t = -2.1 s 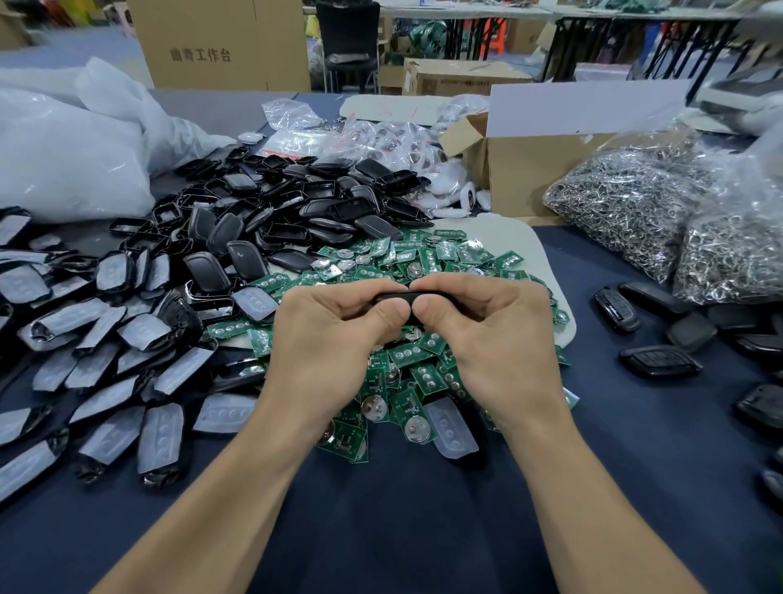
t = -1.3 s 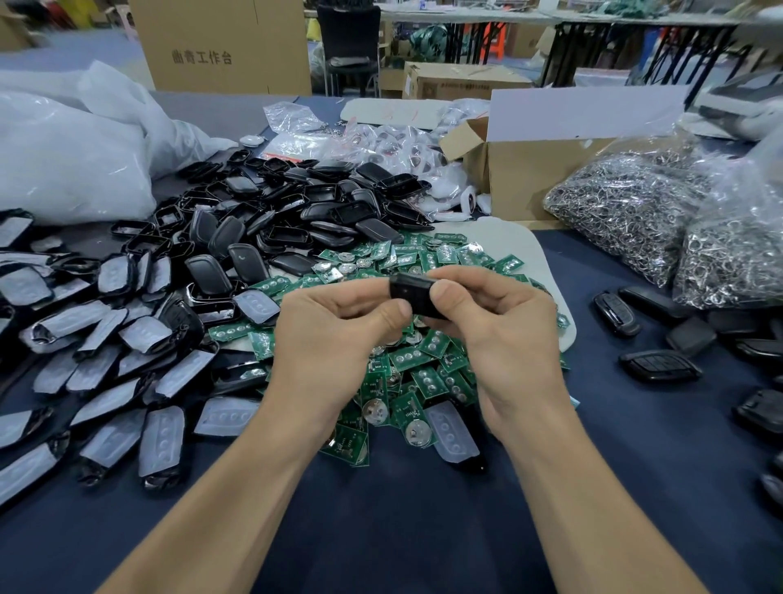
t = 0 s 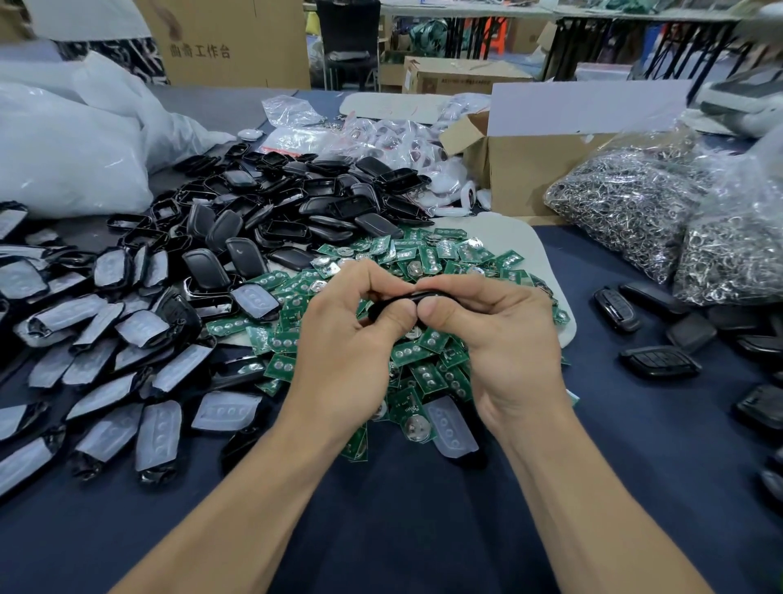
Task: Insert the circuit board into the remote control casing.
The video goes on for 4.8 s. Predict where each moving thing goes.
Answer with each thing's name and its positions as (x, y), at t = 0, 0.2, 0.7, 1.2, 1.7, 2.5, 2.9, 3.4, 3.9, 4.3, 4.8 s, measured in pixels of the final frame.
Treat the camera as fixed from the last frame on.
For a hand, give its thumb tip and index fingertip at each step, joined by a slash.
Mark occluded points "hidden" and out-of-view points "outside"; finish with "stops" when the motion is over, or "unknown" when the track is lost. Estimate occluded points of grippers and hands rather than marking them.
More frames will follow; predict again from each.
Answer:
black assembled remote key fob: (411, 303) (409, 307) (412, 297) (405, 311) (413, 288) (404, 286) (405, 287) (416, 299) (433, 319) (418, 303) (401, 285)
left hand: (414, 303)/(416, 298) (412, 307)/(411, 307) (411, 291)/(416, 294) (405, 296)/(401, 312) (426, 301)/(424, 269) (419, 297)/(417, 264) (416, 295)/(418, 275) (409, 297)/(420, 288) (409, 317)/(429, 249) (389, 282)/(399, 348) (401, 296)/(403, 267)
right hand: (413, 309)/(419, 284) (409, 313)/(416, 291) (418, 299)/(416, 299) (414, 314)/(419, 317) (422, 301)/(419, 276) (425, 303)/(419, 279) (422, 299)/(421, 266) (426, 299)/(421, 277) (401, 322)/(382, 307) (381, 324)/(365, 317) (429, 287)/(422, 281)

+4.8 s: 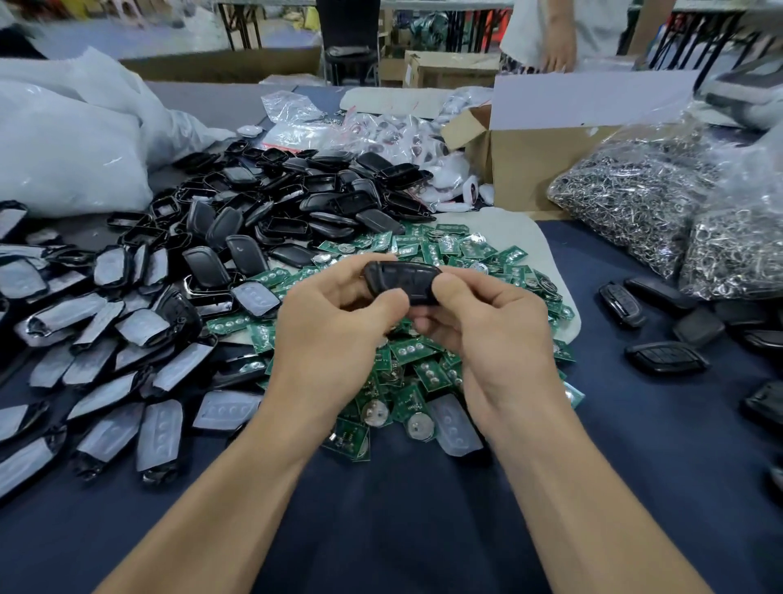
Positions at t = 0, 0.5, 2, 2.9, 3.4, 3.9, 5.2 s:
left hand: (404, 293)/(406, 264) (401, 300)/(406, 267) (416, 297)/(419, 246) (408, 300)/(418, 259) (406, 296)/(416, 267) (408, 303)/(421, 287) (396, 293)/(382, 254)
right hand: (433, 284)/(425, 278) (427, 299)/(426, 275) (401, 293)/(387, 297) (410, 305)/(415, 275) (420, 294)/(426, 270) (410, 308)/(410, 273) (400, 318)/(411, 311)

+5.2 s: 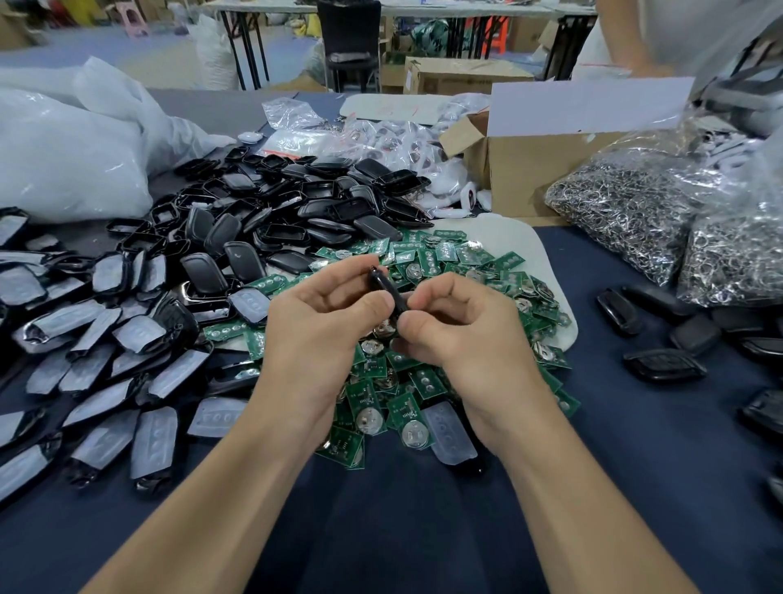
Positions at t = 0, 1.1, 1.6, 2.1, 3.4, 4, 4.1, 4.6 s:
black assembled remote key fob: (390, 295) (404, 307) (394, 330) (397, 320) (386, 307) (384, 317) (384, 316) (404, 304)
left hand: (391, 299)/(378, 260) (406, 305)/(393, 266) (392, 334)/(384, 303) (396, 324)/(402, 279) (399, 302)/(405, 290) (408, 316)/(400, 314) (406, 309)/(401, 309) (355, 257)/(395, 280)
right hand: (395, 324)/(405, 317) (407, 337)/(403, 313) (392, 355)/(383, 318) (408, 335)/(393, 314) (410, 306)/(393, 281) (398, 326)/(401, 301) (397, 323)/(400, 298) (425, 309)/(430, 290)

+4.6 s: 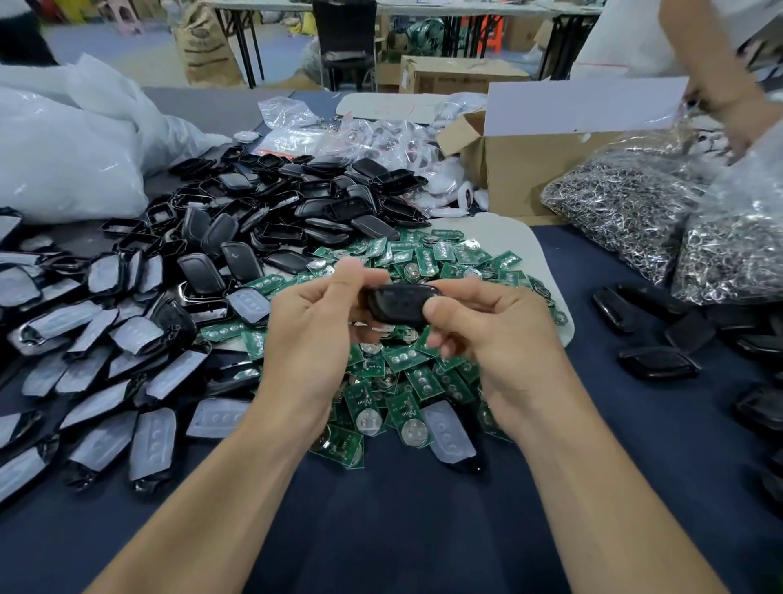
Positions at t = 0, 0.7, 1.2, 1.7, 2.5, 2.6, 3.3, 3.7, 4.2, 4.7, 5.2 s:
black assembled remote key fob: (403, 304) (671, 292) stops
black casing half shell: (280, 233) (280, 233) (281, 220) (282, 210) (374, 294) (378, 295) (384, 297) (390, 297) (411, 299) (415, 313) (420, 308)
green circuit board: hidden hidden (415, 307) (417, 296) (423, 305) (423, 308) (423, 290) (439, 301) (419, 306) (423, 302) (425, 302)
left hand: (354, 257)/(393, 279) (289, 282)/(296, 244) (279, 252)/(296, 214) (275, 220)/(287, 217) (373, 324)/(387, 263) (376, 327)/(391, 264) (379, 326)/(393, 276) (381, 321)/(382, 266) (396, 336)/(415, 290) (412, 318)/(416, 296) (406, 298)/(427, 263)
right hand: (424, 308)/(428, 289) (369, 336)/(380, 283) (401, 309)/(396, 312) (409, 298)/(414, 287) (433, 270)/(429, 295) (431, 271)/(426, 294) (426, 290)/(432, 282) (437, 301)/(425, 277) (416, 296)/(432, 288) (417, 290)/(439, 281) (430, 285)/(433, 288)

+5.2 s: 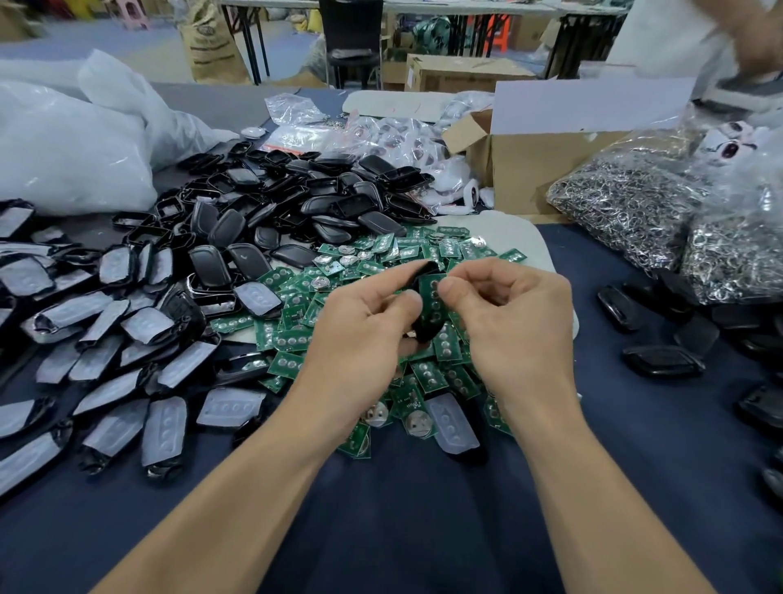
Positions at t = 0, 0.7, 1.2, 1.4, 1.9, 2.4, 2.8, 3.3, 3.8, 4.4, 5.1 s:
black casing half shell: (427, 304) (434, 320) (425, 323) (419, 327) (407, 294) (410, 292) (410, 293) (411, 295) (390, 314) (408, 323) (413, 316)
green circuit board: (432, 298) (433, 314) (427, 319) (421, 325) (410, 292) (460, 266) (446, 271) (439, 283) (406, 323) (411, 323) (414, 318)
left hand: (413, 294)/(434, 260) (425, 309)/(436, 280) (426, 302)/(422, 282) (419, 302)/(417, 283) (398, 300)/(406, 258) (398, 299)/(397, 258) (400, 314)/(393, 262) (400, 298)/(403, 260) (386, 287)/(401, 290) (395, 341)/(419, 298) (401, 331)/(406, 297)
right hand: (437, 281)/(440, 284) (439, 293)/(441, 295) (429, 295)/(434, 303) (418, 296)/(432, 307) (398, 317)/(412, 280) (456, 274)/(472, 268) (456, 275)/(459, 268) (449, 281)/(447, 281) (414, 315)/(408, 302) (422, 300)/(414, 292) (414, 301)/(426, 282)

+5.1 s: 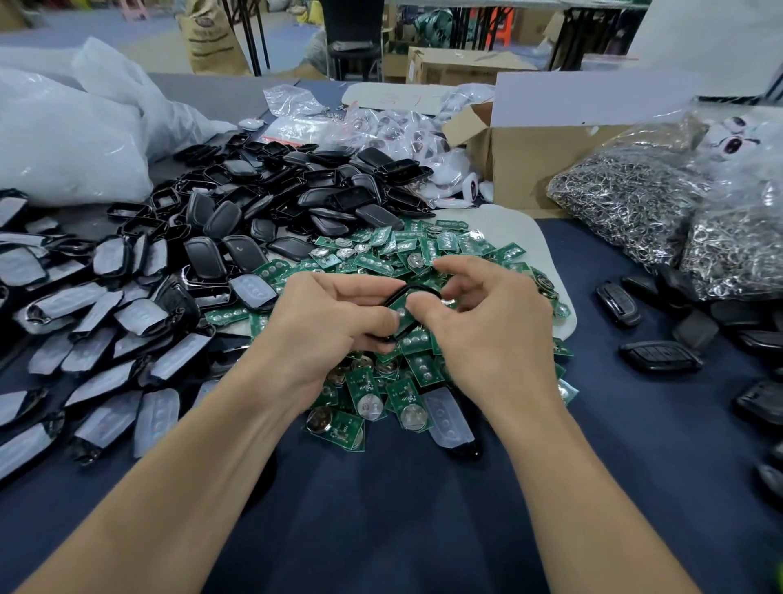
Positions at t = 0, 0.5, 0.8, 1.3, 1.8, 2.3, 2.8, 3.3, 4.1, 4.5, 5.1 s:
black casing half shell: (409, 310) (246, 229) (165, 218) (277, 244) (386, 297) (373, 286) (385, 285) (368, 287) (382, 305) (389, 278) (373, 267)
green circuit board: (410, 311) (245, 223) (161, 211) (277, 240) (389, 291) (374, 280) (385, 280) (372, 291) (384, 308) (391, 279) (374, 264)
black casing cover with gray button pad: (253, 291) (240, 287) (232, 284) (354, 267) (414, 288) (399, 280) (431, 271) (409, 276) (410, 275) (426, 264) (414, 269)
left hand: (397, 324)/(402, 291) (251, 231)/(255, 225) (167, 221)/(160, 209) (272, 249)/(272, 239) (391, 300)/(403, 294) (389, 295)/(391, 273) (377, 292)/(393, 278) (367, 299)/(369, 253) (364, 298)/(381, 282) (383, 272)/(385, 259) (370, 267)/(356, 262)
right hand: (409, 295)/(422, 275) (344, 305)/(322, 299) (232, 291)/(252, 298) (376, 273)/(346, 268) (427, 292)/(412, 291) (388, 311)/(390, 256) (417, 305)/(423, 268) (410, 312)/(396, 272) (406, 308)/(404, 272) (422, 300)/(413, 263) (413, 302)/(403, 266)

